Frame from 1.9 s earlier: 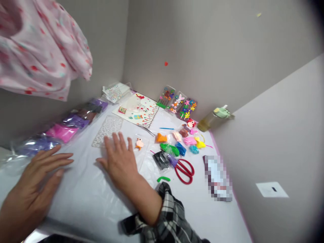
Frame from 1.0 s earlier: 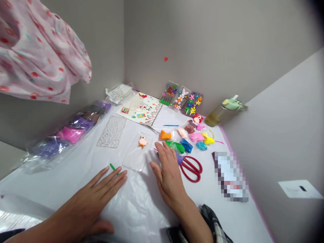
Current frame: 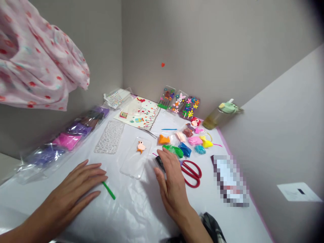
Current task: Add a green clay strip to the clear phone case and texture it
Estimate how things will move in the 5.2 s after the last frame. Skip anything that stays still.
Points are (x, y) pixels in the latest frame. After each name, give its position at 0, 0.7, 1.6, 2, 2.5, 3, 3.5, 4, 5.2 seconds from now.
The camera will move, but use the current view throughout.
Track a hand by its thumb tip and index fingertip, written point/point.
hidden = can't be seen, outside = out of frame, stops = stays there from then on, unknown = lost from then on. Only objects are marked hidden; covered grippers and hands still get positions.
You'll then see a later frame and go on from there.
long thin green clay strip: (108, 190) (130, 174) (134, 173) stops
left hand: (96, 194)/(106, 179) (123, 171)/(125, 173) (124, 169)/(128, 170) (124, 167)/(126, 170) (118, 174)/(122, 157) (122, 173)/(128, 169) (124, 181)/(134, 174) (119, 182)/(129, 169) (120, 182)/(129, 164)
right hand: (157, 167)/(156, 152) (149, 171)/(144, 168) (138, 176)/(139, 177) (144, 175)/(139, 176) (148, 175)/(143, 166) (142, 179)/(143, 161) (142, 179)/(138, 178) stops

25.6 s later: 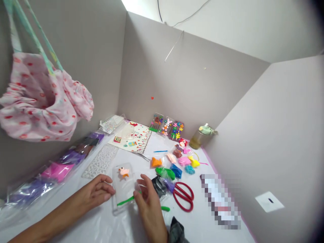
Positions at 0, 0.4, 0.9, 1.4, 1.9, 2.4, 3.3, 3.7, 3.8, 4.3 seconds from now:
clear phone case with clay bird: (124, 188) (138, 173) (160, 163) (156, 167) (155, 166) stops
long thin green clay strip: (127, 200) (139, 190) (149, 183) (145, 185) stops
left hand: (112, 190)/(110, 184) (130, 170)/(121, 169) (142, 169)/(142, 167) (146, 187)/(141, 186) (146, 187)/(139, 189) (144, 186)/(139, 187) (140, 181)/(136, 184) (139, 182)/(136, 184) (140, 185)/(137, 184) (143, 185)/(138, 186)
right hand: (133, 191)/(138, 177) (148, 179)/(149, 167) (162, 169)/(156, 166) (159, 171)/(155, 168) stops

